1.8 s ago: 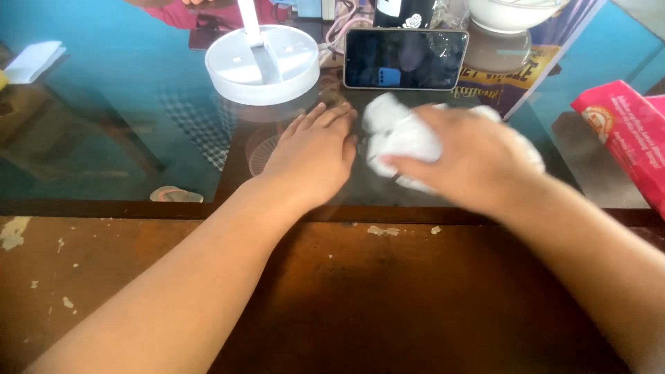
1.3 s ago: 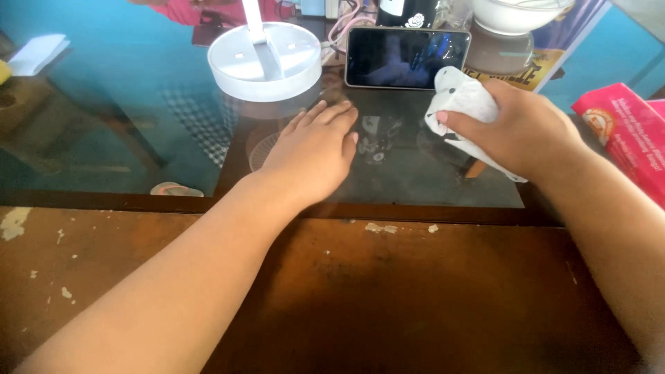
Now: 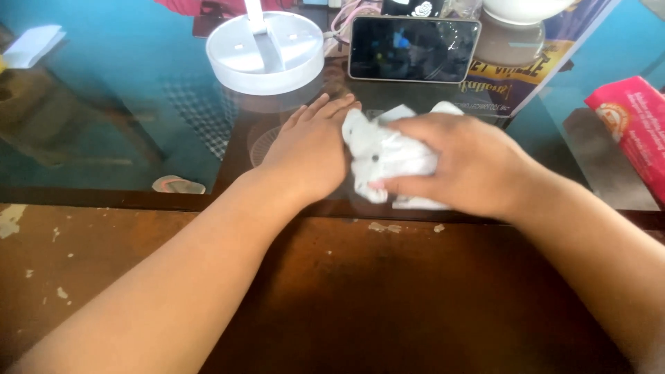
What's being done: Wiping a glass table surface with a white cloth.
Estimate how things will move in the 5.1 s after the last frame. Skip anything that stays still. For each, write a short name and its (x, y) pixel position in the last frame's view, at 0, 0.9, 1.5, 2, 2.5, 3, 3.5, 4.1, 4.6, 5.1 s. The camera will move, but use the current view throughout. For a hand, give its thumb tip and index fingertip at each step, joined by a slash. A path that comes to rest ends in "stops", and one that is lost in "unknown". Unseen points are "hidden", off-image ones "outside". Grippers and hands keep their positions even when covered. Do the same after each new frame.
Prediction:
white cloth with dark dots: (395, 158) (426, 135) (373, 228) (442, 132) (387, 198) (400, 188) (438, 137) (382, 195) (412, 172) (428, 233)
left hand: (347, 141)/(353, 100) (353, 136)/(352, 105) (352, 130)/(351, 102) (354, 133)/(353, 107) (355, 133)/(354, 105) (356, 136)/(355, 102) (355, 138)/(356, 106) (358, 128)/(354, 105) (426, 150)/(418, 93) (461, 259)/(444, 162)
right hand: (384, 193)/(384, 129) (397, 169)/(411, 121) (397, 278)/(342, 207) (420, 162)/(426, 124) (400, 238)/(361, 174) (409, 224)/(374, 162) (430, 176)/(419, 118) (396, 231)/(361, 169) (404, 201)/(397, 156) (419, 283)/(397, 211)

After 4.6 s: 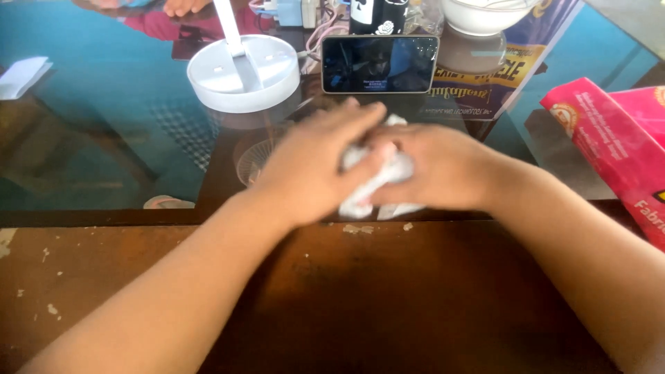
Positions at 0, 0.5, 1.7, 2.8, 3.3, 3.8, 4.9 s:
white cloth with dark dots: (378, 177) (392, 232) (392, 212) (390, 182) (387, 169) (399, 210) (398, 147)
left hand: (385, 157)/(377, 105) (421, 255)/(406, 166) (427, 242)/(412, 154) (419, 197)/(402, 132) (416, 187)/(398, 118) (363, 126)/(370, 137) (367, 126)/(364, 130)
right hand: (374, 204)/(368, 163) (386, 280)/(364, 214) (375, 258)/(361, 187) (380, 221)/(370, 163) (383, 202)/(372, 145) (436, 253)/(380, 176) (395, 178)/(406, 119)

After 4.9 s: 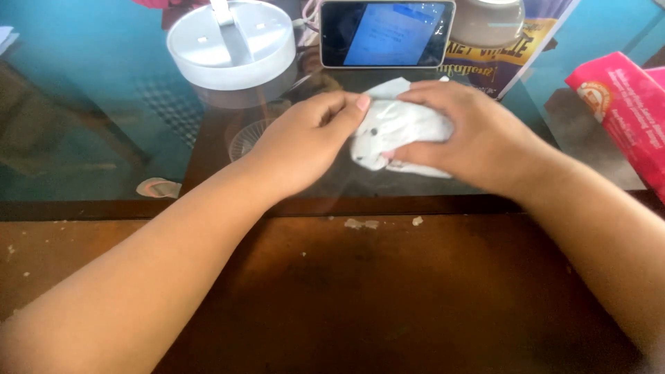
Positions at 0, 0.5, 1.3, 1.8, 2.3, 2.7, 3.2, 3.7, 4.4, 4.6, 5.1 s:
white cloth with dark dots: (400, 127) (363, 182) (392, 133) (389, 141) (393, 137) (395, 133) (398, 135) (403, 134) (488, 96) (420, 124) (468, 96)
left hand: (365, 102)/(363, 108) (372, 110)/(374, 135) (399, 147)/(344, 107) (394, 161)/(363, 130) (400, 157)/(364, 119) (404, 155)/(380, 120) (411, 181)/(376, 111) (410, 183)/(389, 123) (343, 130)/(353, 100) (341, 127)/(354, 106) (348, 131)/(351, 111)
right hand: (396, 161)/(410, 95) (384, 210)/(355, 141) (400, 176)/(389, 109) (396, 185)/(382, 112) (399, 184)/(384, 109) (399, 179)/(389, 106) (409, 165)/(410, 113) (404, 169)/(404, 110) (468, 117)/(484, 85) (410, 148)/(419, 99) (452, 115)/(466, 70)

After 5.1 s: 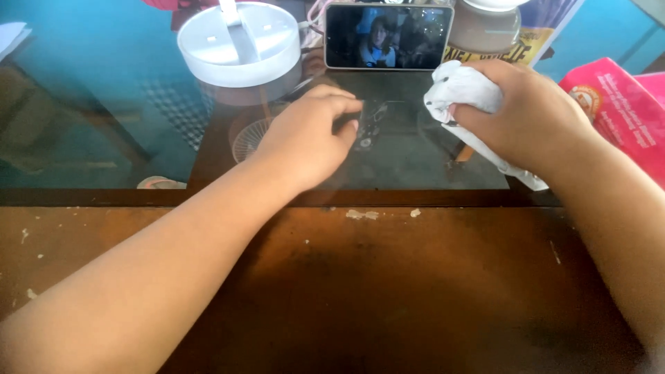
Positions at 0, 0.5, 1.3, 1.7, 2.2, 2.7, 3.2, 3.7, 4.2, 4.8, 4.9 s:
white cloth with dark dots: (470, 97) (424, 117) (440, 109) (391, 155) (409, 150) (437, 102) (398, 138) (409, 145) (430, 109) (398, 135) (417, 117)
left hand: (354, 127)/(357, 108) (356, 129)/(357, 110) (360, 129)/(363, 102) (345, 87)/(351, 91) (357, 85)/(358, 102) (359, 88)/(352, 88) (363, 82)/(356, 85) (351, 73)/(357, 105) (335, 62)/(353, 83) (328, 57)/(356, 87) (328, 58)/(356, 86)
right hand: (455, 114)/(468, 71) (416, 142)/(412, 84) (426, 131)/(427, 85) (395, 183)/(363, 126) (413, 185)/(383, 126) (420, 122)/(433, 77) (388, 165)/(387, 107) (410, 176)/(401, 114) (415, 131)/(431, 87) (389, 162)/(382, 104) (407, 142)/(414, 92)

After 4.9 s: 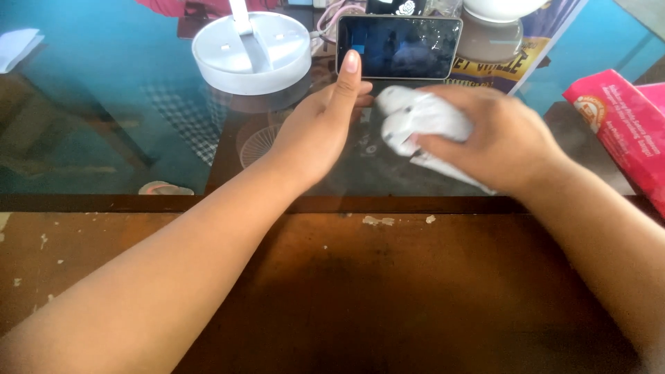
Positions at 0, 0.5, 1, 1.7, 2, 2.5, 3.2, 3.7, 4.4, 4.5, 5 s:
white cloth with dark dots: (428, 121) (390, 161) (441, 121) (453, 103) (421, 130) (453, 104) (461, 96) (443, 115) (433, 118) (453, 99) (417, 210)
left hand: (350, 63)/(368, 90) (351, 51)/(367, 91) (352, 59)/(366, 88) (353, 64)/(364, 85) (358, 70)/(365, 87) (382, 91)/(375, 110) (381, 88)/(357, 73) (385, 98)/(380, 106) (378, 121)/(371, 108) (380, 123)/(377, 118) (378, 109)/(377, 112)
right hand: (418, 145)/(425, 96) (387, 186)/(374, 130) (430, 147)/(447, 107) (437, 122)/(454, 95) (410, 155)/(416, 108) (439, 125)/(458, 97) (442, 118)/(466, 95) (430, 139)/(446, 96) (420, 143)/(432, 103) (436, 122)/(452, 89) (439, 259)/(367, 189)

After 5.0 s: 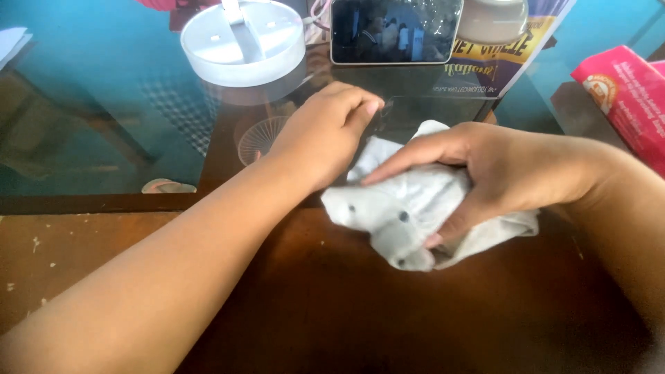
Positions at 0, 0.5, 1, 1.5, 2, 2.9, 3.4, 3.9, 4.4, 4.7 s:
white cloth with dark dots: (416, 206) (416, 143) (410, 140) (358, 216) (383, 175) (391, 172) (397, 156) (399, 154) (399, 152) (400, 149)
left hand: (373, 102)/(374, 105) (354, 67)/(355, 79) (331, 43)/(370, 82) (328, 44)/(375, 95) (375, 76)/(378, 91) (404, 94)/(413, 96) (398, 99)/(392, 96) (407, 105)/(393, 76) (411, 114)/(409, 93) (412, 116)/(419, 90)
right hand: (440, 256)/(362, 186) (414, 190)/(391, 104) (398, 188)/(379, 113) (381, 274)/(319, 185) (391, 205)/(379, 126) (381, 216)/(361, 140) (391, 190)/(380, 118) (393, 190)/(381, 120) (391, 186)/(386, 113) (389, 183)/(382, 109)

